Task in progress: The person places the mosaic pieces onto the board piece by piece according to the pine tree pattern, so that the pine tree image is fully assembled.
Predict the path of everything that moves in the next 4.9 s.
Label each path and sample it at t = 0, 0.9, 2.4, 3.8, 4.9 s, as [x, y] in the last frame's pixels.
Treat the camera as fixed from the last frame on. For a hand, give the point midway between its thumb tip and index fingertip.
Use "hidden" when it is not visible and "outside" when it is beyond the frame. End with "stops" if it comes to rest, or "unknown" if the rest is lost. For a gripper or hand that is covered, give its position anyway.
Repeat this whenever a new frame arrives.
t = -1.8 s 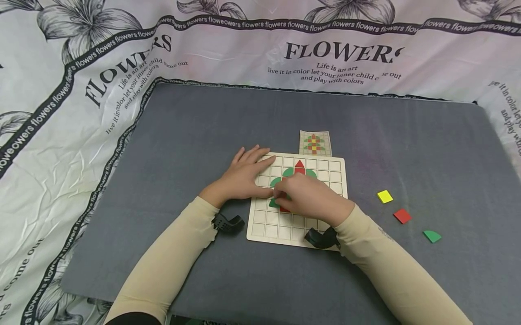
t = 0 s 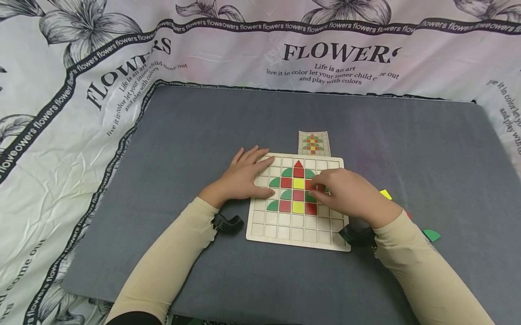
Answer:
green quarter-circle mosaic piece: [432, 235] hidden [420, 232] [334, 210] [323, 209]
right hand: [314, 195] [369, 203] [421, 233] [338, 212] [327, 215]

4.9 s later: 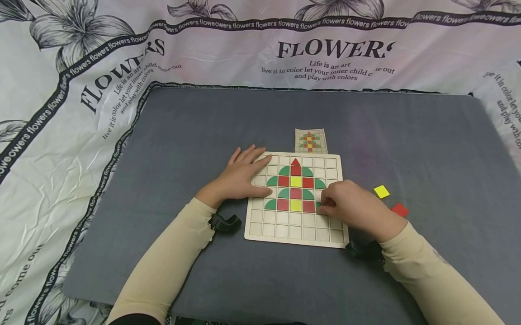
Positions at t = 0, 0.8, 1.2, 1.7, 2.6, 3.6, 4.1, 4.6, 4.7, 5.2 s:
red square mosaic piece: [400, 210] [400, 210] [394, 210] [375, 207] [309, 211] [296, 220] stops
right hand: [324, 213] [391, 211] [395, 213] [376, 210] [312, 216] [297, 225] [315, 210] [374, 192] [380, 194] [380, 200]

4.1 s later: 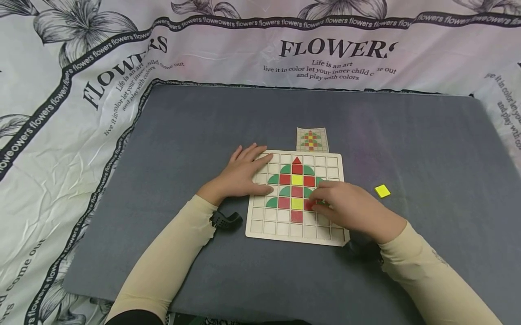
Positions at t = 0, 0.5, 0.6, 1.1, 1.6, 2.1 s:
yellow square mosaic piece: [383, 190] [383, 190] [382, 192] [379, 196] [353, 204] hidden
right hand: [316, 208] [375, 192] [381, 193] [381, 200] [357, 209] unknown

